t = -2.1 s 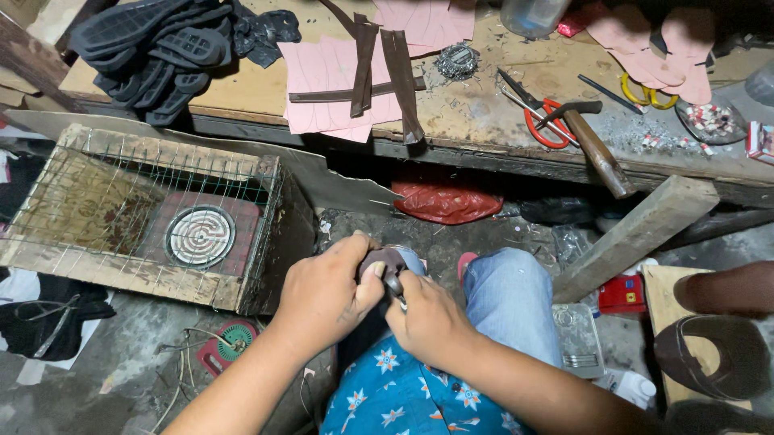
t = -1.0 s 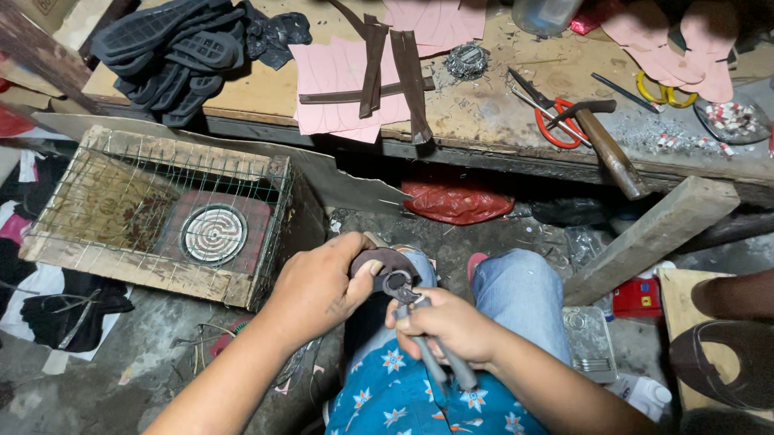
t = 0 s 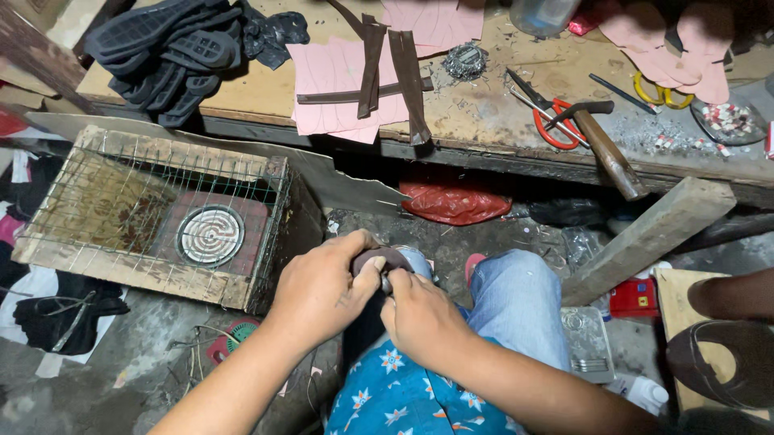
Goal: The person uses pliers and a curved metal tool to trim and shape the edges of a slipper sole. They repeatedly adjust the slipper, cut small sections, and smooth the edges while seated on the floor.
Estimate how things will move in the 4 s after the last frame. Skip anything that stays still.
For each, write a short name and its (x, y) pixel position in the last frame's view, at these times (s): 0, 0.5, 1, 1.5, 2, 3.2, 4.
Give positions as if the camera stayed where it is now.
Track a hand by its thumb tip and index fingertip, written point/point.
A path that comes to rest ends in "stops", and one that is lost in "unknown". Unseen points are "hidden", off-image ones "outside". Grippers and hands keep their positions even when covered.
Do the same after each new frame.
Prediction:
brown slipper on a shoe last: (380, 260) (380, 266) (381, 263) (373, 265) (373, 267) (364, 272) (354, 268)
metal pincer pliers: (389, 284) (398, 331) (385, 288) (388, 330) (397, 331) (375, 319) (350, 296)
left hand: (377, 266)/(369, 253) (367, 282)/(359, 264) (375, 274)/(363, 259) (356, 276)/(342, 263) (360, 278)/(340, 264) (349, 279)/(332, 267) (337, 280)/(315, 274)
right hand: (387, 301)/(394, 284) (383, 330)/(363, 317) (381, 303)/(387, 286) (369, 317)/(350, 309) (378, 330)/(362, 310) (368, 336)/(364, 316) (355, 318)/(361, 299)

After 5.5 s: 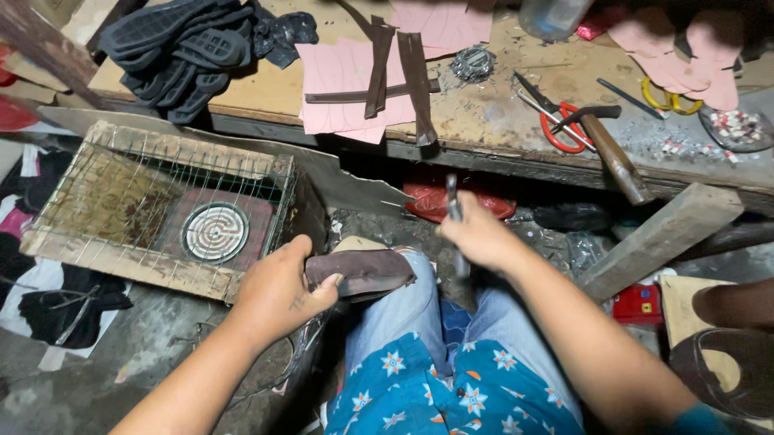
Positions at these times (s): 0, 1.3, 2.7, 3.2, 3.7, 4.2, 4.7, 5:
brown slipper on a shoe last: (357, 271) (466, 292) (438, 275) (436, 276) (440, 282) (462, 301) (442, 283) (415, 289)
metal pincer pliers: (456, 224) (512, 138) stops
wooden-handled hammer with curved head: (611, 152) (654, 125) (711, 398) (551, 330) (704, 340) outside (627, 313) (573, 304)
left hand: (337, 281)/(303, 267) (477, 300)/(478, 254) (456, 278)/(456, 266) (453, 280)/(454, 267) (455, 284)/(457, 274) (467, 314)/(474, 274) (443, 307)/(447, 261) (420, 314)/(419, 267)
right hand: (440, 227)/(450, 208) (641, 148)/(673, 132) (640, 380)/(627, 352) (527, 351)/(539, 344) (620, 346)/(619, 333) (687, 371)/(697, 358) (605, 345)/(625, 287) (561, 327)/(572, 276)

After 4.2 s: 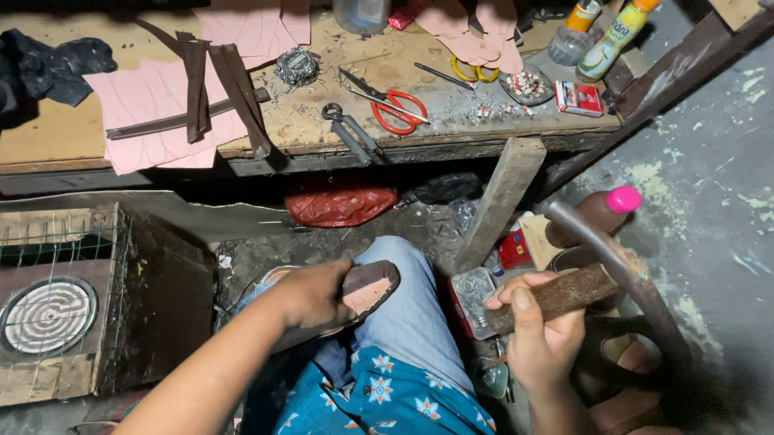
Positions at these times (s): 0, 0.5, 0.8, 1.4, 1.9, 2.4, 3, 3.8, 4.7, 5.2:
brown slipper on a shoe last: (348, 300) (304, 292) (277, 308) (353, 279) (355, 280) (356, 279) (357, 278) (261, 309) (244, 311) (250, 285)
wooden-handled hammer with curved head: (562, 295) (450, 267) (407, 269) (469, 246) (486, 237) (417, 265) (401, 270) (389, 286) (379, 274) (359, 272)
left hand: (354, 311)/(355, 270) (311, 316)/(304, 269) (289, 331)/(276, 284) (363, 296)/(357, 252) (361, 299)/(357, 253) (358, 298)/(355, 255) (360, 296)/(351, 258) (278, 326)/(251, 275) (253, 324)/(246, 286) (246, 275)/(228, 232)
right hand: (523, 300)/(529, 286) (456, 301)/(460, 244) (410, 299)/(411, 249) (478, 288)/(494, 243) (479, 271)/(499, 222) (426, 301)/(426, 252) (411, 308)/(409, 262) (402, 326)/(397, 273) (385, 300)/(381, 247) (357, 287)/(351, 240)

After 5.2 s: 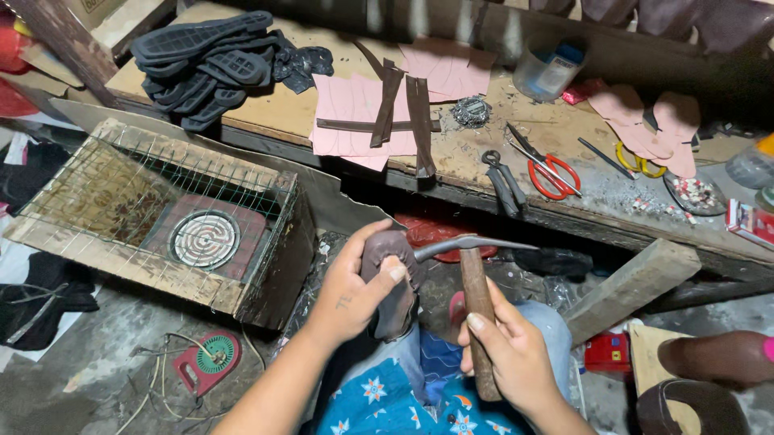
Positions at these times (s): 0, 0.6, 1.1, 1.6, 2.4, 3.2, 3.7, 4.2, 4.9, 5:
brown slipper on a shoe last: (392, 280) (391, 286) (390, 277) (392, 290) (413, 315) (402, 310) (393, 307) (391, 289) stops
wooden-handled hammer with curved head: (478, 308) (474, 296) (497, 324) (446, 319) (485, 341) (475, 325) (464, 318) (456, 285) (478, 288) (486, 282)
left hand: (396, 271)/(389, 230) (398, 283)/(404, 229) (415, 297)/(403, 242) (381, 209)/(403, 242) (432, 246)/(431, 285) (422, 243)/(422, 283) (413, 235)/(418, 276) (383, 235)/(401, 229) (393, 265)/(401, 236) (400, 261)/(403, 232)
right hand: (475, 321)/(477, 276) (471, 304)/(471, 263) (479, 319)/(478, 307) (411, 301)/(431, 300) (448, 340)/(463, 329) (434, 315)/(454, 312) (419, 309)/(438, 309) (417, 286)/(431, 291) (452, 284)/(445, 267) (455, 276)/(456, 257)

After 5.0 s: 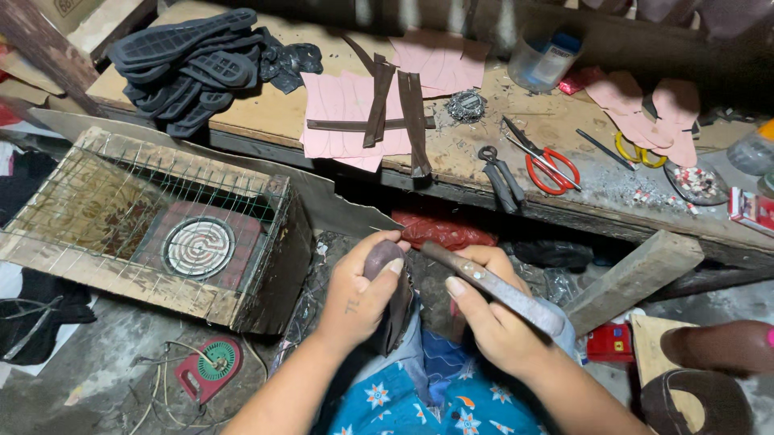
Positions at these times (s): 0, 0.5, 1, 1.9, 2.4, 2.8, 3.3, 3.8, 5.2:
brown slipper on a shoe last: (391, 294) (407, 275) (399, 288) (399, 271) (369, 285) (351, 287) (359, 274) (369, 274) (387, 331)
wooden-handled hammer with curved head: (486, 288) (471, 294) (506, 259) (481, 282) (538, 211) (603, 183) (605, 202) stops
left hand: (397, 267)/(399, 236) (414, 278)/(415, 237) (416, 297)/(410, 257) (416, 282)/(410, 244) (365, 265)/(363, 236) (336, 261)/(337, 233) (361, 267)/(344, 234) (372, 268)/(358, 238) (385, 319)/(375, 278)
right hand: (454, 280)/(455, 260) (428, 294)/(427, 276) (489, 277)/(481, 251) (468, 294)/(465, 257) (529, 231)/(529, 194) (588, 179)/(605, 161) (508, 204)/(514, 192) (398, 265)/(403, 263) (390, 301)/(386, 265)

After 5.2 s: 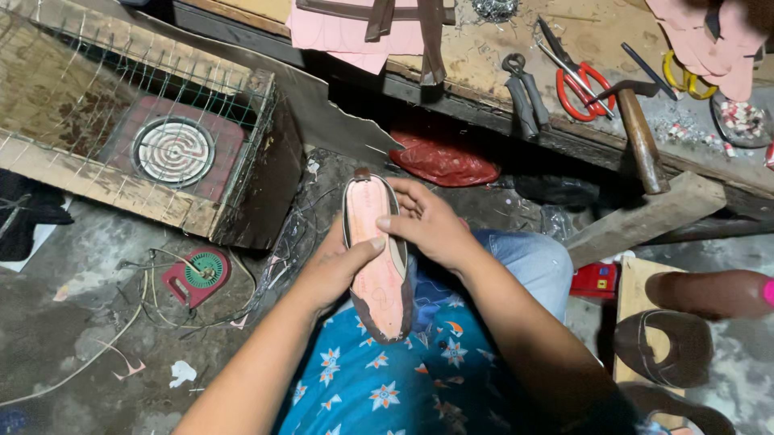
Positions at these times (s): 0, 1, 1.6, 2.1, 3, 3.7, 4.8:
brown slipper on a shoe last: (377, 256) (388, 271) (388, 268) (400, 252) (404, 266) (404, 189) (65, 226)
left hand: (376, 244)/(368, 200) (384, 221)/(387, 177) (386, 229)/(371, 182) (402, 274)/(379, 184) (396, 299)/(398, 214) (379, 203)/(380, 149) (154, 241)/(59, 270)
right hand: (383, 226)/(381, 188) (398, 208)/(393, 185) (396, 206)/(392, 182) (408, 263)/(408, 178) (420, 329)/(425, 221) (416, 190)/(414, 151) (346, 218)/(355, 197)

